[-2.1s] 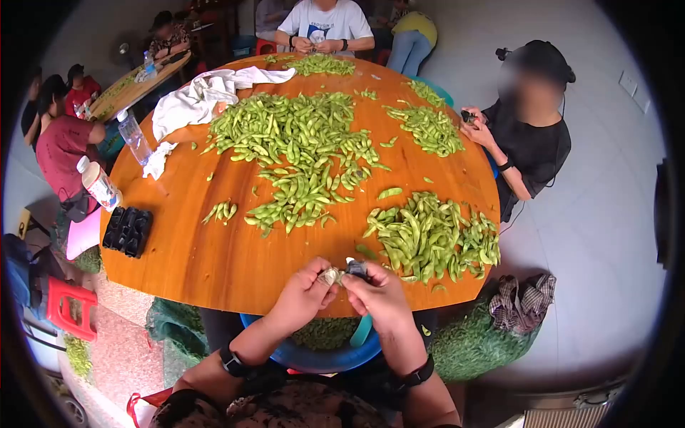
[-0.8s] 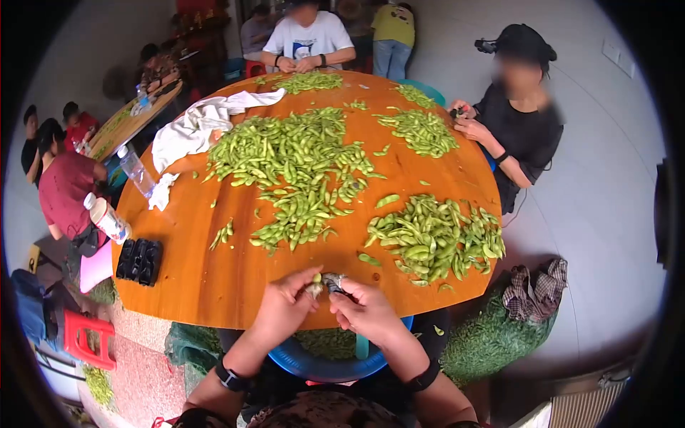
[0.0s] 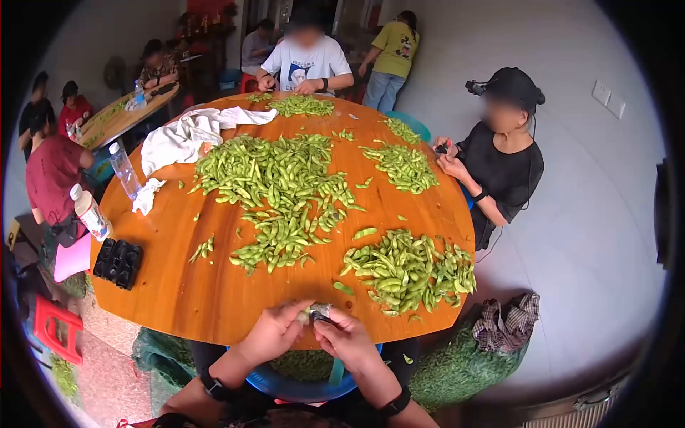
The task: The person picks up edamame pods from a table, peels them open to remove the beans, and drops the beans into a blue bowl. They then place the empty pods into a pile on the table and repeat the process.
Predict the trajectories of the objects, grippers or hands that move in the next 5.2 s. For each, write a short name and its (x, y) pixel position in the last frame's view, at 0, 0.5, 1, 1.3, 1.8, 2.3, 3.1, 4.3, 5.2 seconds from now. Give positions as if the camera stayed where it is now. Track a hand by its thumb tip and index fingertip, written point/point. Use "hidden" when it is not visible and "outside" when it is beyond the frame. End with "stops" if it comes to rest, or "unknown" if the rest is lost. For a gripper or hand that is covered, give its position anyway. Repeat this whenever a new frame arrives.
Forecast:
small peeling tool with teal handle: (322, 319) (322, 321) (320, 318) (320, 318) (318, 321) (355, 301) (342, 309) (321, 315) (319, 321)
few green edamame pods: (203, 249) (203, 249) (203, 249) (203, 249) (203, 249) (203, 249) (229, 250) (303, 309) (308, 309)
left hand: (302, 324)/(313, 305) (304, 322)/(310, 307) (306, 315)/(312, 305) (304, 313)/(312, 300) (296, 316)/(308, 305) (304, 338)/(318, 329) (228, 261)/(233, 254) (295, 307)/(310, 299) (300, 319)/(311, 295)
right hand: (317, 320)/(313, 321) (314, 326)/(309, 325) (314, 323)/(309, 319) (313, 322)/(308, 319) (310, 326)/(306, 322) (350, 310)/(345, 296) (338, 318)/(335, 310) (317, 319)/(310, 316) (312, 326)/(307, 325)

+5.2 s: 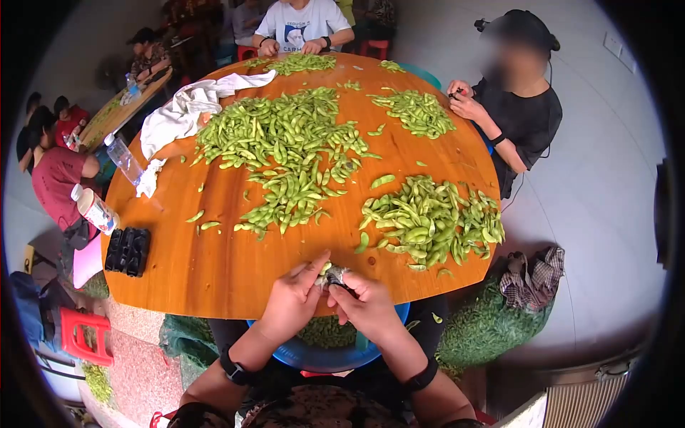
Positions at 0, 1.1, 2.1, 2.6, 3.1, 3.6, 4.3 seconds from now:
small peeling tool with teal handle: (339, 282) (343, 271) (394, 254) (375, 263) (336, 280) (343, 279) (337, 278)
green edamame pod: (211, 225) (211, 225) (211, 225) (221, 230) (318, 276) (325, 271) (320, 275)
left hand: (318, 283)/(328, 254) (316, 274)/(331, 255) (274, 267)/(278, 251) (216, 236)/(215, 227) (316, 278)/(320, 267) (319, 282)/(324, 258) (316, 283)/(319, 262)
right hand: (331, 289)/(326, 288) (335, 278)/(328, 275) (391, 256)/(385, 251) (372, 271)/(364, 260) (324, 288)/(321, 284) (337, 286)/(333, 283) (329, 282)/(323, 276)

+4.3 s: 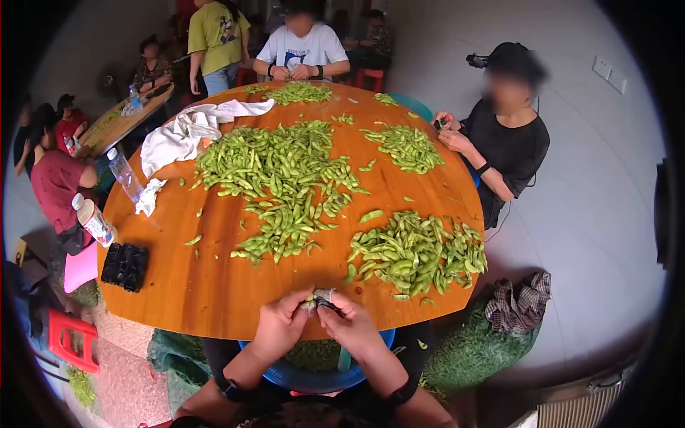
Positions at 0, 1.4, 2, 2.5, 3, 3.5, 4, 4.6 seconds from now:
small peeling tool with teal handle: (326, 305) (365, 294) (314, 291) (317, 303) (325, 313) (327, 308) (325, 314) (325, 316)
few green edamame pods: (241, 254) (245, 228) (293, 284) (298, 293) (312, 308) (313, 304) (310, 308) (306, 311)
left hand: (307, 309)/(310, 290) (245, 248)/(249, 236) (287, 289)/(287, 283) (293, 291)/(300, 283) (304, 315)/(313, 293) (306, 315)/(314, 291) (303, 310)/(312, 295) (303, 315)/(304, 301)
right hand: (319, 309)/(314, 303) (361, 300)/(362, 295) (312, 301)/(312, 293) (313, 311)/(310, 306) (317, 317)/(315, 320) (320, 318)/(313, 309) (318, 315)/(314, 314) (320, 322)/(319, 314)

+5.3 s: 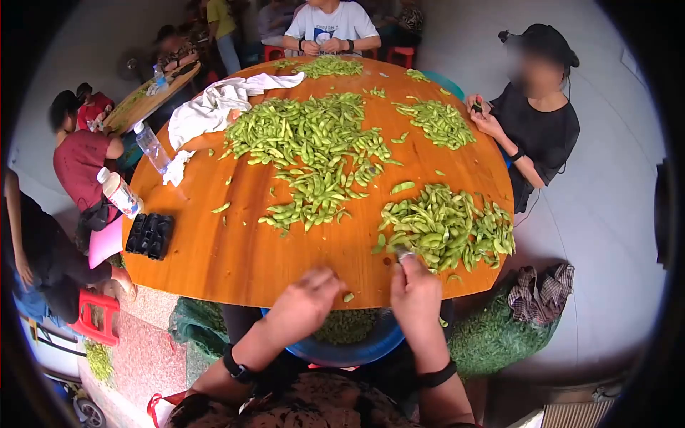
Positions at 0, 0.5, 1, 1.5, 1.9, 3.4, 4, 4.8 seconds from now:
small peeling tool with teal handle: (402, 260) (355, 302) (357, 262) (364, 279) (359, 290) (353, 274) (348, 275) (339, 277)
few green edamame pods: (270, 221) (279, 204) (341, 263) (337, 269) (346, 279) (339, 267) (330, 269) (320, 272)
left hand: (327, 297)/(339, 286) (277, 220)/(283, 209) (334, 266)/(338, 257) (336, 277)/(344, 260) (337, 291)/(345, 262) (329, 278)/(346, 253) (326, 281)/(333, 251) (322, 275)/(334, 265)
right hand: (399, 269)/(401, 259) (357, 312)/(356, 302) (351, 274)/(354, 268) (357, 289)/(357, 290) (353, 298)/(348, 291) (345, 277)/(338, 275) (340, 280)/(335, 274) (332, 281)/(328, 277)

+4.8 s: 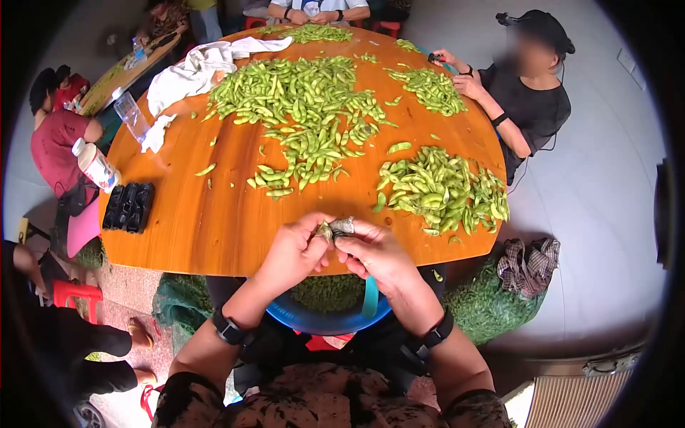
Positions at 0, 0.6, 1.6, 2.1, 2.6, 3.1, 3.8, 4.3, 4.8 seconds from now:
small peeling tool with teal handle: (342, 236) (341, 244) (428, 217) (403, 256) (481, 245) (353, 228) (355, 237) (354, 241) (354, 230)
few green edamame pods: (278, 193) (278, 193) (278, 193) (278, 193) (270, 182) (328, 217) (334, 229) stops
left hand: (323, 235)/(336, 224) (312, 238)/(325, 224) (347, 298)/(343, 295) (354, 305)/(361, 295) (281, 204)/(285, 191) (326, 230)/(330, 214) (330, 239)/(341, 218) (330, 249)/(336, 212) (327, 231)/(343, 211)
right hand: (336, 241)/(330, 237) (332, 249)/(326, 235) (422, 220)/(420, 227) (391, 268)/(399, 254) (476, 258)/(475, 247) (348, 234)/(342, 238) (353, 244)/(342, 241) (346, 250)/(340, 235) (353, 235)/(342, 231)

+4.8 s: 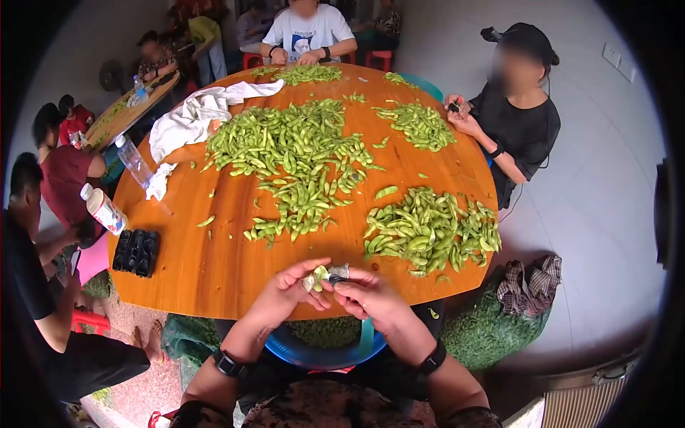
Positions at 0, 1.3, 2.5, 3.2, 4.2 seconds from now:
small peeling tool with teal handle: (338, 280) (342, 280) (331, 283) (365, 266) (341, 274)
few green edamame pods: (319, 276) (325, 277) (315, 279) (336, 263) (323, 270)
left hand: (315, 282)/(329, 262) (322, 287)/(328, 258) (312, 282)/(322, 263) (309, 270)/(321, 265) (318, 263)/(330, 259)
right hand: (337, 285)/(327, 281) (339, 288)/(336, 289) (327, 288)/(321, 285) (357, 271)/(353, 259) (325, 278)/(333, 271)

